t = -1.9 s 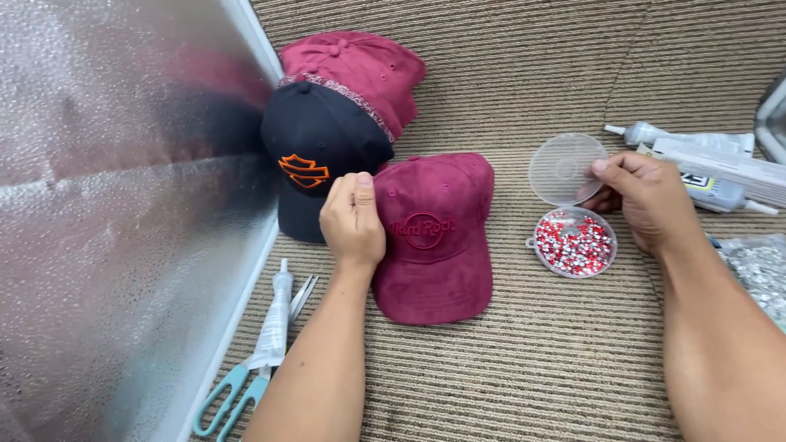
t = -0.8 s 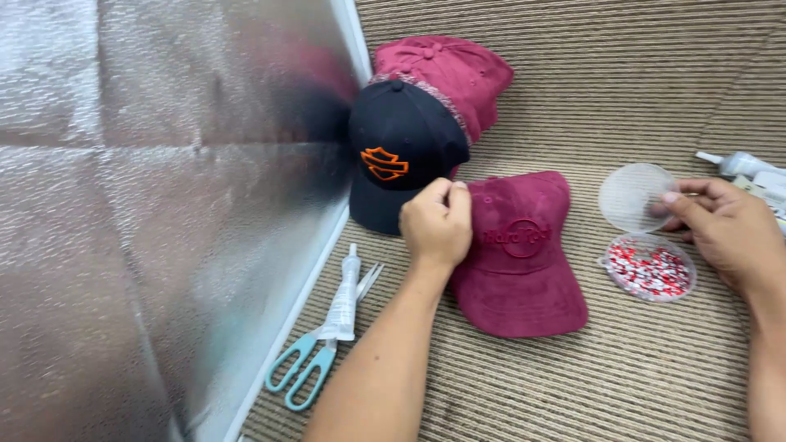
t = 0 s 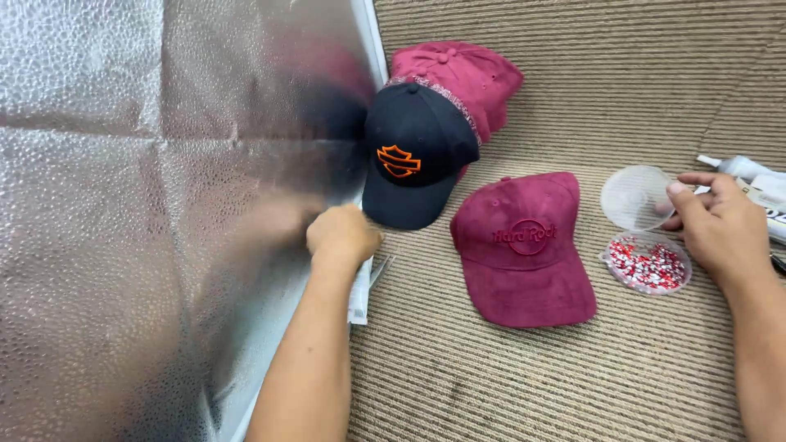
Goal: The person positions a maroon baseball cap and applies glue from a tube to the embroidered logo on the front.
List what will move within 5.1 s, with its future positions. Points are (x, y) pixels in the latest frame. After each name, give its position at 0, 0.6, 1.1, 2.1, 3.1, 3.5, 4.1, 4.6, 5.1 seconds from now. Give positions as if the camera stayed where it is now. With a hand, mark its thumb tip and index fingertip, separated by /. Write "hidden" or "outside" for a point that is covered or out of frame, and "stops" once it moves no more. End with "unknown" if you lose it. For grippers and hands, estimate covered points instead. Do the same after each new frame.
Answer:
E7000 glue tube: (360, 285) (432, 240) (495, 217) (533, 149) (566, 144) (609, 128) (601, 149) (619, 177) (602, 183)
small white glue tube cap: (382, 226) (427, 179) (464, 186) (458, 185) (391, 256) (383, 252) stops
left hand: (375, 231)/(356, 220) (439, 152)/(442, 143) (466, 157)/(460, 149) (482, 183)/(483, 178) (390, 266)/(398, 253) (476, 196)/(461, 181) (481, 212)/(482, 190) (488, 225)/(477, 173) (487, 227)/(478, 172)
right hand: (673, 188)/(678, 186) (670, 130)/(665, 142) (498, 238)/(504, 231) (544, 156)/(555, 131) (572, 142)/(558, 130) (615, 123)/(590, 111) (569, 169)/(556, 149) (550, 206)/(560, 179) (534, 221)/(548, 189)

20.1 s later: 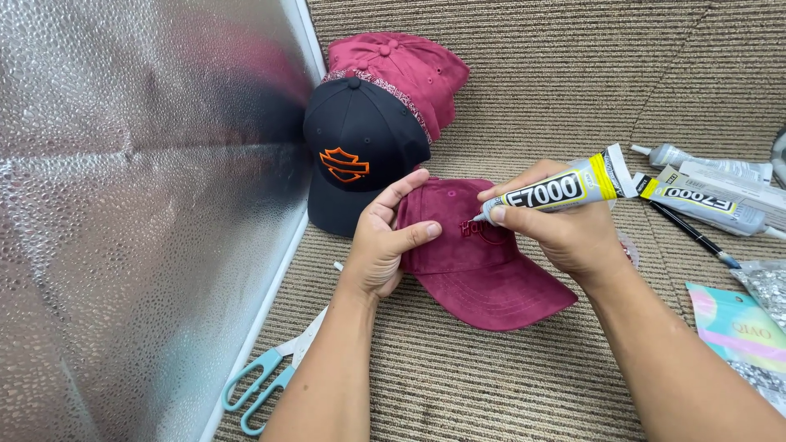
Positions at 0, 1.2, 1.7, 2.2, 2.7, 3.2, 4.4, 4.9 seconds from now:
E7000 glue tube: (555, 189) (553, 192) (552, 193) (551, 195) (551, 193) (552, 195) (551, 196) (571, 182)
right hand: (489, 218)/(500, 192) (488, 224)/(499, 198) (486, 227)/(497, 200) (484, 229)/(495, 201) (486, 227)/(496, 200) (486, 227)/(497, 200) (485, 230)/(496, 201) (508, 208)/(515, 183)

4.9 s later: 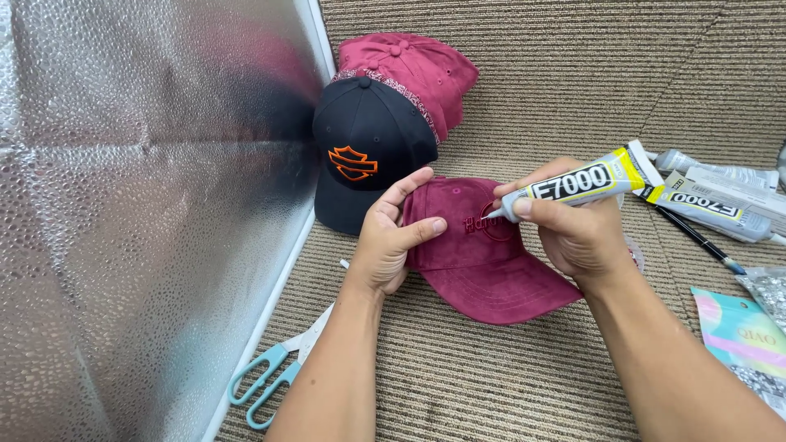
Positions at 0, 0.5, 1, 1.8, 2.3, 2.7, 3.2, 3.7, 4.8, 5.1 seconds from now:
maroon Hard Rock baseball cap: (483, 250) (478, 258) (479, 260) (497, 269) stops
E7000 glue tube: (577, 183) (547, 197) (541, 202) (572, 165) (631, 130) (582, 151) (613, 151) (578, 155) (546, 179) (585, 152)
small white glue tube cap: (344, 263) (344, 263) (344, 263) (344, 263) (344, 263) (344, 263) (344, 263) (378, 232) (449, 211) (487, 173)
left hand: (448, 224)/(430, 169) (448, 238)/(429, 183) (464, 261)/(456, 230) (329, 186)/(329, 165) (443, 256)/(437, 212) (430, 243)/(430, 209) (340, 217)/(352, 199) (378, 241)/(375, 239) (455, 220)/(448, 199) (493, 181)/(487, 159)
right hand: (513, 208)/(521, 183) (486, 228)/(495, 202) (482, 228)/(490, 203) (564, 150)/(543, 147) (648, 100)/(626, 112) (576, 124)/(552, 141) (628, 117)/(597, 130) (567, 130)/(553, 144) (518, 163)/(500, 176) (563, 132)/(540, 145)

